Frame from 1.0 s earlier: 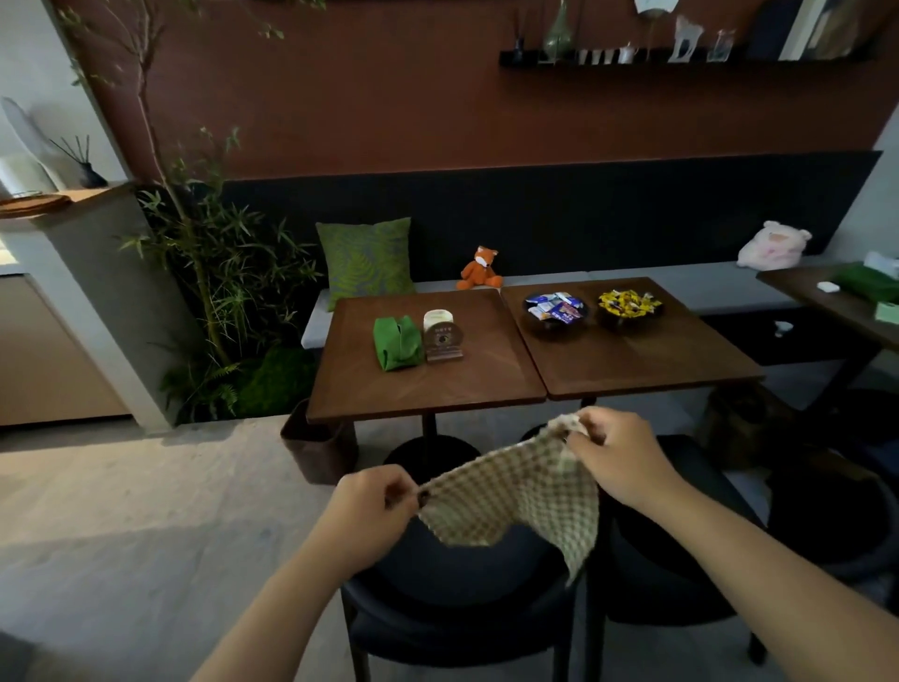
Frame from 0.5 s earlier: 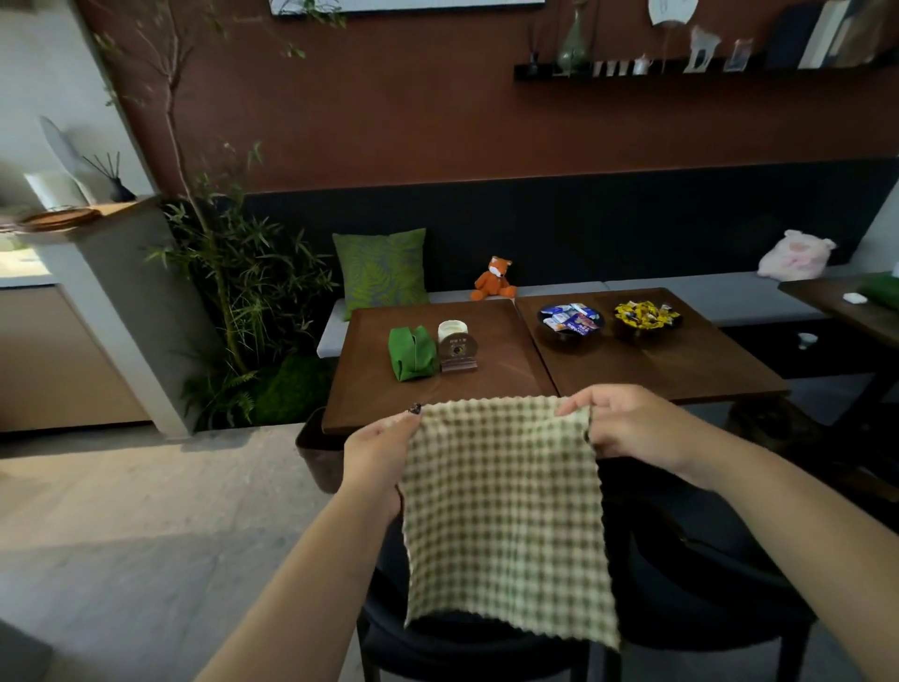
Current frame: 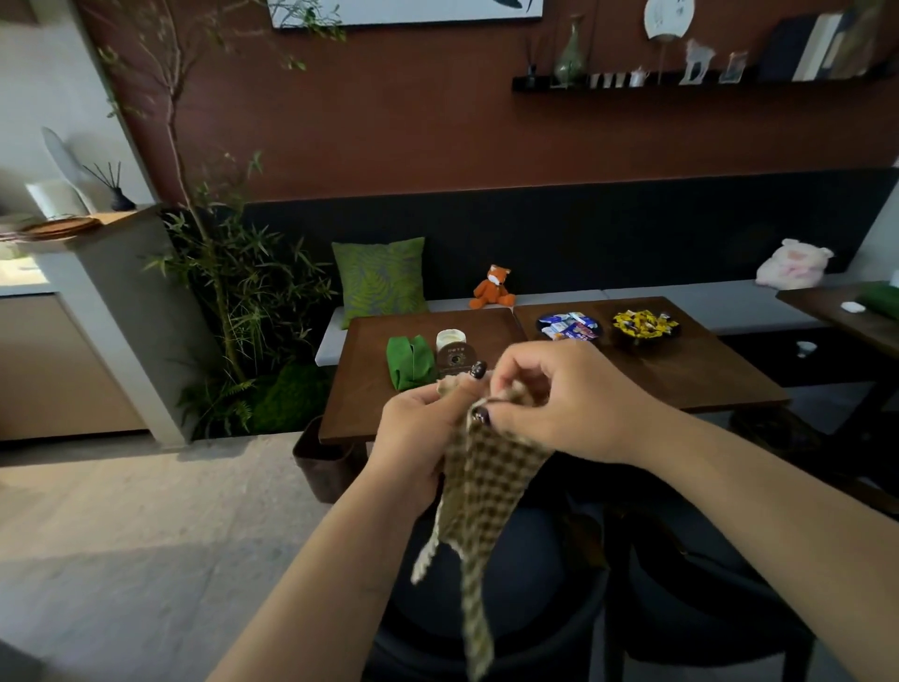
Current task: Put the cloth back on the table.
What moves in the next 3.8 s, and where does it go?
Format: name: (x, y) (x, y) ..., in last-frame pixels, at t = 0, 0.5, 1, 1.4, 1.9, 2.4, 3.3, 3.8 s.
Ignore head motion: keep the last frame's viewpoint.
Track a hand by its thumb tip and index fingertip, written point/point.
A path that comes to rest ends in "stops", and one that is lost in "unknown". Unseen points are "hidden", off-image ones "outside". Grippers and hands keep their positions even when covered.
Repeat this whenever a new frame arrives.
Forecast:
green and beige checkered cloth: (485, 495) (509, 486) (451, 435) (523, 484) (582, 468) (573, 410) (490, 402) (488, 393)
left hand: (488, 377)/(497, 395) (465, 341)/(525, 373) (445, 374)/(442, 353) (472, 436)/(484, 427) (544, 483)/(530, 387) (531, 396)/(541, 382) (469, 404)/(472, 389) (484, 414)/(478, 398)
right hand: (483, 408)/(495, 402) (459, 396)/(478, 352) (501, 413)/(498, 392) (535, 439)/(517, 424) (600, 437)/(588, 372) (597, 391)/(593, 371) (503, 399)/(505, 383) (498, 409)/(498, 394)

